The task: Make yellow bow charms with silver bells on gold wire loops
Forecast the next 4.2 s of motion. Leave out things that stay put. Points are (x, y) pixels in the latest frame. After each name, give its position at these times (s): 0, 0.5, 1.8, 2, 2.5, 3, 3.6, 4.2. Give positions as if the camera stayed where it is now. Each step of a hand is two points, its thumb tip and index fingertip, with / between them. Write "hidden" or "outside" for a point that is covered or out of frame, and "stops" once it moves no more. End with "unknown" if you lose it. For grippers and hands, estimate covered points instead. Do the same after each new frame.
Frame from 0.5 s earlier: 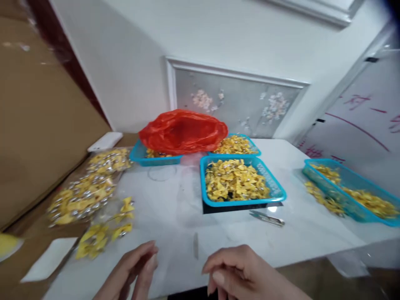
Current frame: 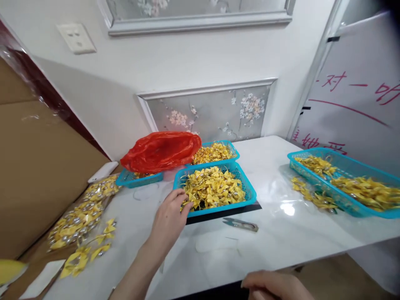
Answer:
needle with yellow thread: (230, 242) (230, 242) hidden hidden hidden hidden (217, 214) (206, 238)
left hand: (191, 200)/(191, 197) (188, 185)/(187, 186) (174, 241)/(176, 232) (91, 275)/(93, 259) (56, 299)/(55, 291) (154, 250)/(160, 234) (210, 237)/(216, 242) (176, 237)/(176, 251)

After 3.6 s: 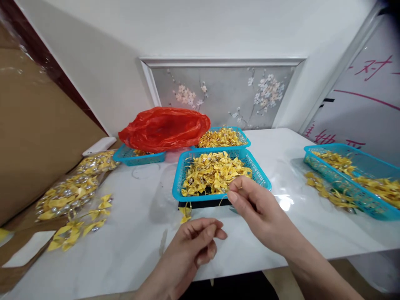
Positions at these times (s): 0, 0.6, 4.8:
needle with yellow thread: (223, 198) (209, 223) (216, 236)
left hand: (218, 222)/(222, 228) (179, 219)/(178, 235) (154, 238)/(169, 229)
right hand: (230, 193)/(234, 204) (233, 219)/(237, 233) (219, 230)/(217, 246)

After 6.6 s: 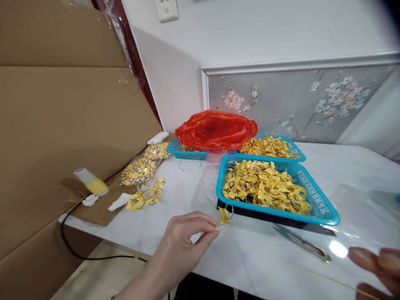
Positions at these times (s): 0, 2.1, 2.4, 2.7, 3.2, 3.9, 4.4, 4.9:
yellow bow charm with silver bell: (224, 216) (228, 217) (230, 220) (228, 216) (241, 249) (253, 252) (253, 258) (253, 256)
left hand: (218, 230)/(223, 242) (229, 212)/(230, 210) (228, 212)/(229, 214) (227, 220)/(229, 219) (220, 240)/(243, 234) (234, 245)/(235, 223) (254, 267)/(256, 253) (258, 269)/(259, 257)

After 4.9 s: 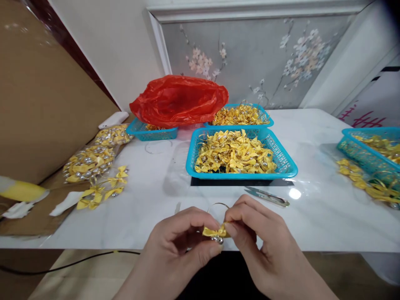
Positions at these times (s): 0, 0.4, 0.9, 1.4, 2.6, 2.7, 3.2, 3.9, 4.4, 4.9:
yellow bow charm with silver bell: (216, 232) (211, 226) (201, 216) (202, 206) (215, 216) (217, 218) (221, 223) (221, 225) (217, 219) (208, 214)
left hand: (221, 243)/(221, 232) (203, 234)/(203, 218) (181, 229)/(197, 208) (188, 232)/(203, 209) (212, 228)/(209, 223) (216, 227)/(213, 225) (216, 227)/(215, 228) (216, 228)/(222, 236) (214, 221)/(219, 229) (210, 217)/(215, 217)
right hand: (232, 224)/(225, 236) (247, 216)/(240, 208) (225, 225)/(212, 222) (229, 216)/(212, 213) (239, 218)/(221, 224) (243, 218)/(222, 222) (243, 221)/(223, 224) (231, 221)/(223, 230) (230, 226)/(219, 227) (211, 228)/(200, 230)

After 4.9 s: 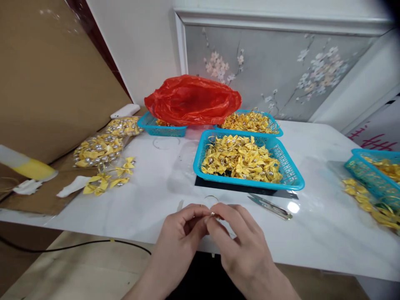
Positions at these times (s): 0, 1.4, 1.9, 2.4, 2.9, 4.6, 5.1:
yellow bow charm with silver bell: (213, 214) (214, 206) (213, 207) (214, 205) (217, 207) (210, 207) (224, 217)
left hand: (215, 217)/(219, 218) (211, 214)/(209, 204) (211, 205)/(213, 208) (214, 209)/(211, 204) (213, 211)/(213, 206) (204, 209)/(209, 204) (215, 205)/(219, 193)

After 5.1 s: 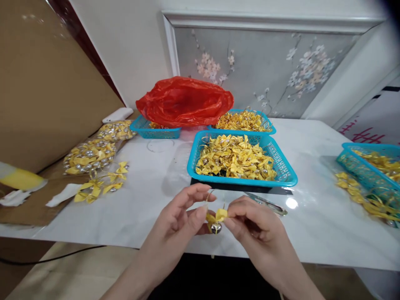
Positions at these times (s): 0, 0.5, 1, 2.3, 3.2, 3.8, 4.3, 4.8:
yellow bow charm with silver bell: (217, 219) (215, 218) (212, 223) (215, 224) (221, 227) (220, 231) (217, 221) (218, 232)
left hand: (207, 207)/(211, 195) (216, 227)/(212, 215) (212, 228)/(211, 221) (203, 226)/(211, 229) (216, 237)/(221, 230) (221, 241)/(226, 235) (215, 233)/(226, 237) (213, 230)/(227, 236)
right hand: (227, 218)/(223, 228) (246, 222)/(234, 214) (240, 231)/(223, 229) (236, 230)/(222, 225) (233, 229)/(228, 241) (233, 233)/(225, 237) (230, 236)/(211, 228) (285, 208)/(281, 215)

